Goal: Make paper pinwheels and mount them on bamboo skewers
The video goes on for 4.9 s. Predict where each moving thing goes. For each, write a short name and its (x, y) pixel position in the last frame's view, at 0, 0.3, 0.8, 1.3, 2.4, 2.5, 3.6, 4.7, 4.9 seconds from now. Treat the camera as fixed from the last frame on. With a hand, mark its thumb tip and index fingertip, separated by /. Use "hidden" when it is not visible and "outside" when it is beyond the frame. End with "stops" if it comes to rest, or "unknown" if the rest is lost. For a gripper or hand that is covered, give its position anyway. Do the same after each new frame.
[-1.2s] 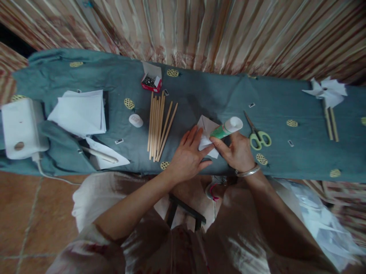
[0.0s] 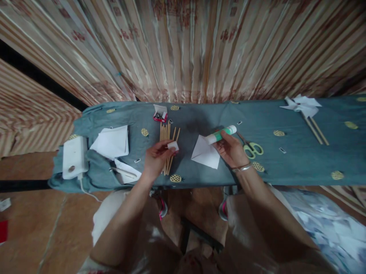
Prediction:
green and white glue stick: (221, 135) (214, 138) (214, 138) (211, 140) (147, 138) (148, 139) (151, 141) stops
white glue stick cap: (173, 146) (188, 146) (190, 145) (193, 146) (138, 147) (139, 148) (143, 151) stops
left hand: (176, 147)/(172, 141) (192, 150)/(188, 142) (195, 150)/(191, 143) (195, 150)/(190, 143) (146, 145)/(141, 142) (146, 146)/(140, 142) (209, 165)/(209, 165) stops
right hand: (222, 132)/(220, 133) (214, 137)/(216, 137) (214, 139)/(213, 138) (211, 141)/(211, 138) (216, 146)/(213, 143) (219, 146)/(216, 144) (217, 162)/(214, 158) (213, 159)/(213, 161) (213, 159)/(213, 161)

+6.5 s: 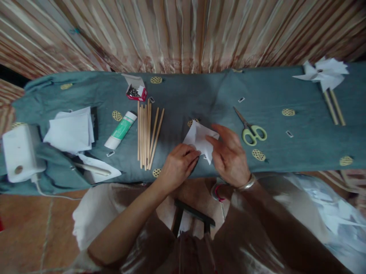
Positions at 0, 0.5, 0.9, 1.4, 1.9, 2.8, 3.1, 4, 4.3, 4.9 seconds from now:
left hand: (198, 157)/(201, 154) (190, 156)/(196, 153) (189, 155)/(195, 153) (190, 154)/(195, 152) (189, 153)/(196, 151) (190, 152)/(196, 150) (189, 153)/(196, 150) (189, 155)/(196, 152) (195, 158)/(198, 153) (201, 164)/(199, 163)
right hand: (213, 149)/(201, 140) (216, 140)/(210, 133) (213, 144)/(209, 141) (213, 146)/(208, 143) (212, 147)/(208, 144) (206, 153)/(195, 148) (205, 153)/(195, 149) (215, 144)/(206, 135) (217, 146)/(209, 138) (220, 154)/(211, 148)

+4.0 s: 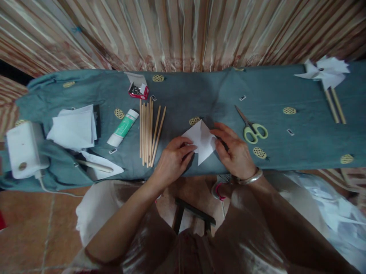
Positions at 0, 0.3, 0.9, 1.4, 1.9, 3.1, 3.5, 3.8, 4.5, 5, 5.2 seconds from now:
white paper square with diagonal cuts: (199, 142) (200, 144) (197, 144) (205, 151) (206, 150) (204, 149) stops
left hand: (191, 152)/(198, 149) (197, 155)/(200, 151) (202, 162)/(201, 160) (199, 167)/(198, 166) (204, 169)/(208, 163) (203, 167)/(205, 164) stops
right hand: (217, 142)/(208, 133) (219, 144)/(210, 136) (222, 151)/(213, 145) (216, 166)/(211, 162) (210, 158)/(208, 161) (207, 155)/(208, 158) (206, 155)/(208, 157) (206, 156)/(208, 157) (207, 157)/(202, 155) (208, 159)/(199, 154) (208, 158)/(199, 156)

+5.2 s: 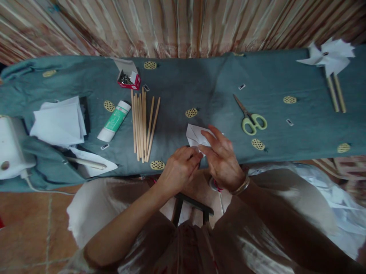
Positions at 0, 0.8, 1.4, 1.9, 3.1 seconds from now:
left hand: (200, 160)/(202, 157) (201, 160)/(202, 157) (188, 149)/(193, 147) (204, 161)/(203, 154) (203, 165)/(206, 157)
right hand: (206, 151)/(196, 149) (216, 148)/(201, 145) (219, 140)/(212, 136) (217, 146)/(210, 144) (209, 151)/(208, 154)

